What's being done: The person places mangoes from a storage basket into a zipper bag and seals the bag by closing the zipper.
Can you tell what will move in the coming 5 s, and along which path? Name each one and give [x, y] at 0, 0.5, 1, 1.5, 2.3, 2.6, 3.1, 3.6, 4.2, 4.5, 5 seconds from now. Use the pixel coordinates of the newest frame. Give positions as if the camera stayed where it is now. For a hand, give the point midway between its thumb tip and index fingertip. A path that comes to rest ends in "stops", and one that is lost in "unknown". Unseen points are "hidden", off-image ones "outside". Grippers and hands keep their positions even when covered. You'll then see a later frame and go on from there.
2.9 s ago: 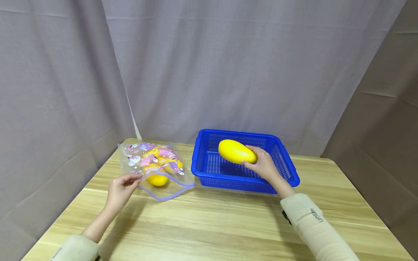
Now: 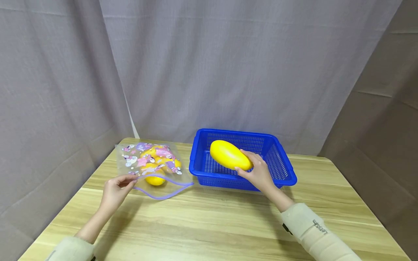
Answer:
yellow mango: [231, 156] [228, 157] [226, 157] [223, 158] [213, 164] [208, 168] [200, 176] [192, 186] [188, 196] [185, 200] [182, 205]
right hand: [245, 159] [243, 161] [241, 162] [238, 163] [228, 169] [224, 173] [217, 180] [210, 187] [205, 196] [202, 199] [198, 203]

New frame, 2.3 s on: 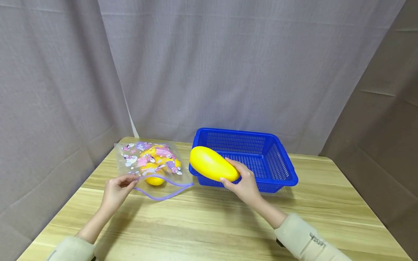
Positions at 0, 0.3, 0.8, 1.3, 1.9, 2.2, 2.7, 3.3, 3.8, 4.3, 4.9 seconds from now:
yellow mango: [214, 164] [209, 169] [201, 176] [193, 186] [189, 197] [185, 200] [182, 205] [182, 202] [181, 199] [176, 198] [171, 195]
right hand: [229, 169] [225, 173] [218, 180] [210, 188] [206, 196] [202, 200] [199, 204] [197, 201] [194, 198] [186, 201] [182, 199]

